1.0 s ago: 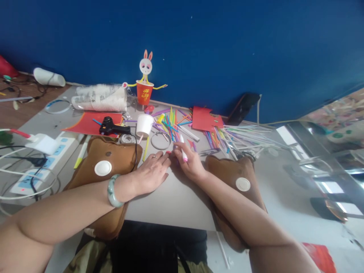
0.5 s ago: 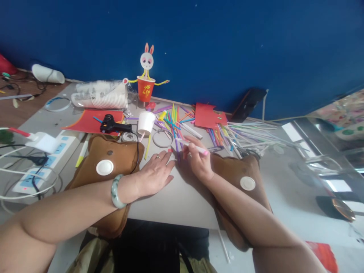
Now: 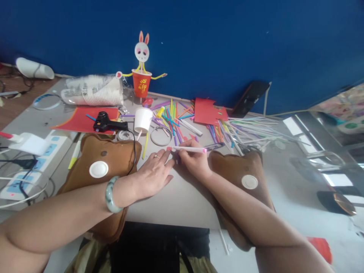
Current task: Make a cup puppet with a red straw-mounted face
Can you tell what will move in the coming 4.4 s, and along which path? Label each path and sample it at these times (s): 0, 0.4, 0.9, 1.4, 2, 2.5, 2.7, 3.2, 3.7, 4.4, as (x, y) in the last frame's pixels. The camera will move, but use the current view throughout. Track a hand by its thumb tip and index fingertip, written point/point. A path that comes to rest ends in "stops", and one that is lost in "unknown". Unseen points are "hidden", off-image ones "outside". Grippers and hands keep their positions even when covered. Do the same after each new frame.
left hand: (171, 174)/(172, 165) (170, 174)/(172, 164) (170, 174)/(172, 164) (170, 174)/(172, 163) (170, 173)/(172, 162) (165, 168)/(164, 163) stops

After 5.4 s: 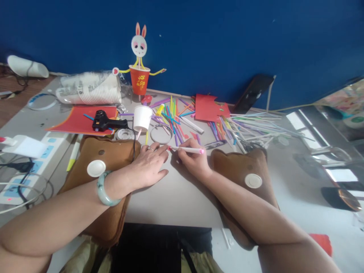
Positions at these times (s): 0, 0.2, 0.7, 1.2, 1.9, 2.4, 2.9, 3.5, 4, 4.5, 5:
white marker with pink end: (188, 150) (188, 150) (187, 150) (187, 150) (187, 150) (187, 150) (188, 150) (194, 144) (191, 147) (189, 147) (187, 148)
left hand: (165, 169)/(164, 164) (165, 169)/(164, 165) (165, 169)/(164, 164) (165, 168)/(164, 163) (166, 169)/(167, 161) (167, 169)/(171, 154) stops
right hand: (180, 148)/(181, 151) (179, 148)/(181, 151) (179, 148)/(180, 151) (179, 149)/(181, 152) (179, 149)/(181, 152) (179, 149)/(181, 152) (181, 148)/(182, 152) (183, 140)/(184, 145) (181, 142)/(180, 145) (179, 147)/(182, 149) (178, 148)/(180, 150)

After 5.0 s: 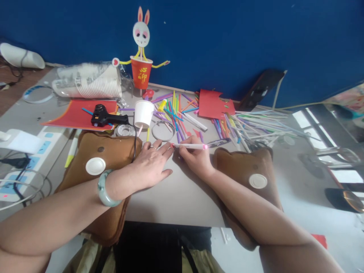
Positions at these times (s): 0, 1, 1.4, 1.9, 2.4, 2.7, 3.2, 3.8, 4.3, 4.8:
white marker with pink end: (191, 146) (192, 147) (191, 146) (191, 148) (192, 147) (191, 147) (198, 139) (196, 139) (193, 140) (194, 143)
left hand: (170, 168)/(173, 150) (171, 168)/(173, 150) (170, 168)/(173, 152) (170, 168)/(173, 152) (170, 168)/(174, 152) (171, 169)/(175, 152) (174, 175)/(175, 153) (173, 177)/(175, 152) stops
right hand: (181, 145)/(183, 148) (182, 146)/(183, 148) (181, 146)/(182, 149) (180, 147)/(182, 150) (181, 147)/(183, 150) (181, 148)/(184, 150) (188, 139)/(190, 144) (185, 136)/(189, 144) (182, 138)/(184, 141) (186, 145)/(186, 144)

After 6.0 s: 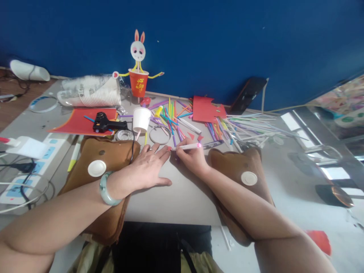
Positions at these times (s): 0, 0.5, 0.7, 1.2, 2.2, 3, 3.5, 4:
white marker with pink end: (187, 146) (201, 128) hidden hidden (201, 121) stops
white marker with grey end: (189, 125) (189, 125) (189, 125) (186, 120) (192, 148) (186, 147) stops
right hand: (178, 148)/(179, 149) (198, 140)/(192, 133) (197, 130)/(193, 125) (193, 121)/(192, 118) (184, 144)/(181, 143) (179, 148)/(181, 150) stops

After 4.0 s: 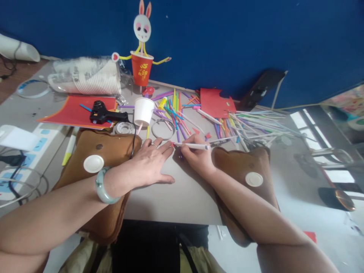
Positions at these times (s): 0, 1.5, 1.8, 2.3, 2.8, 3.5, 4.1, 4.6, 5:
white marker with grey end: (193, 146) (193, 147) (194, 147) (193, 147) (199, 143) (193, 147) (185, 146) (176, 145) (167, 143)
white marker with yellow end: (71, 146) (71, 146) (71, 146) (71, 146) (71, 146) (71, 146) (71, 146) (41, 147) (201, 136)
right hand: (184, 145)/(186, 147) (183, 147)/(184, 149) (185, 145)/(186, 148) (184, 146)/(186, 149) (188, 138)/(186, 138) (183, 143)/(180, 138) (96, 135)/(99, 139) (51, 142)/(52, 144) (191, 127)/(191, 132)

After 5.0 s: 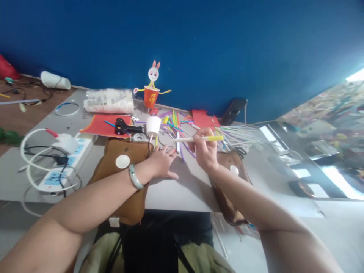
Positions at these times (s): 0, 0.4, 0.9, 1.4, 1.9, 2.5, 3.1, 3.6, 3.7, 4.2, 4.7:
white marker with grey end: (178, 144) (185, 137) (178, 129) stops
white marker with yellow end: (199, 139) (182, 147) (199, 148) (198, 153) stops
right hand: (193, 133)/(193, 136) (181, 153)/(177, 148) (191, 145)/(191, 145) (186, 150)/(186, 150) stops

